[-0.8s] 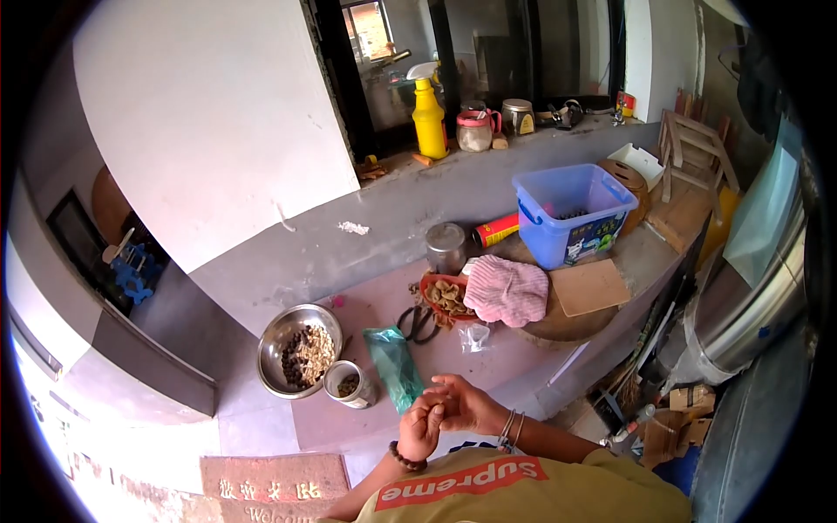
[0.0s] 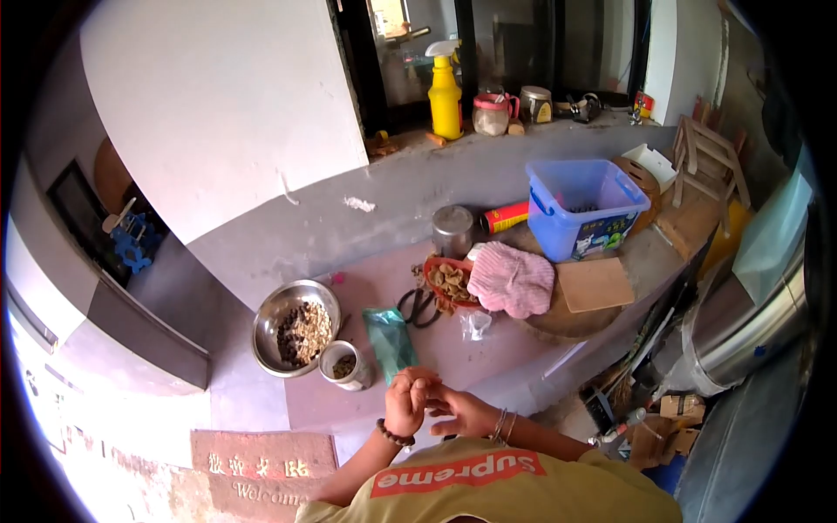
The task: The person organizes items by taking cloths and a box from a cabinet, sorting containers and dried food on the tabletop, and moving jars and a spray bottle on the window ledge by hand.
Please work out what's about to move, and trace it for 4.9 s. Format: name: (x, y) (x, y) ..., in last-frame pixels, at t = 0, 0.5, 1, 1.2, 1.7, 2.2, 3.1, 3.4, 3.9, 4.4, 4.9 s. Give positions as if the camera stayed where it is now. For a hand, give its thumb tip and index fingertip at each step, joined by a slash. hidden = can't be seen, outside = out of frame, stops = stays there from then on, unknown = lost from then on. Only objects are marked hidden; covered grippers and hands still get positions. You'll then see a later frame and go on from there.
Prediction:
yellow spray bottle: (445, 99) (445, 99) (445, 99) (445, 99) (442, 103) (444, 103) (441, 108) (413, 105) (404, 107) stops
left hand: (422, 381)/(430, 382) (433, 354)/(427, 342) (415, 384)/(398, 351) (411, 382)/(398, 355) stops
right hand: (431, 432)/(418, 391) (491, 384)/(486, 360) (512, 288)/(507, 265) (491, 179)/(496, 158) (427, 77)/(460, 66) (439, 78)/(457, 62) (430, 73)/(440, 55) (399, 80)/(412, 60) (390, 81)/(412, 61) (452, 104)/(458, 91) (489, 112)/(494, 102)

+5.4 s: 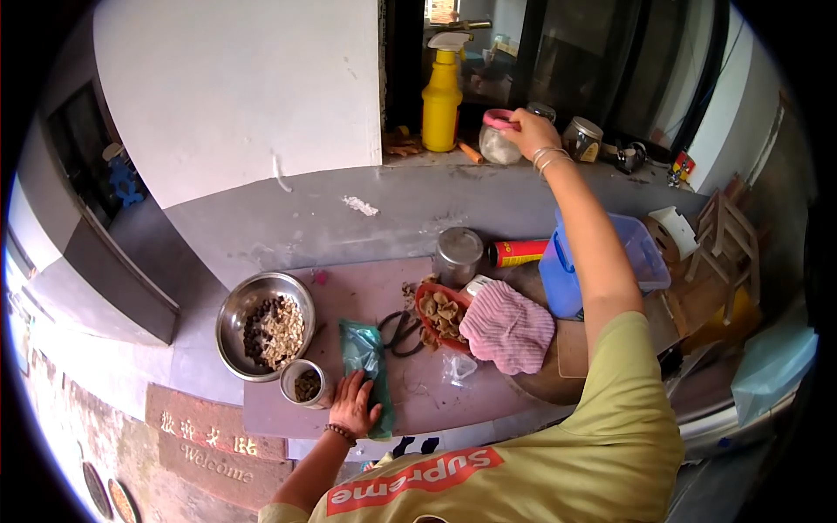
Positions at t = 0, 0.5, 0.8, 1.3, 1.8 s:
glass jar with pink rim and handle: (501, 137) (477, 127) (482, 129) stops
right hand: (504, 130)/(513, 124) (477, 125)/(490, 111) (480, 140)/(485, 116) (493, 134)/(506, 121) (544, 120)/(557, 114)

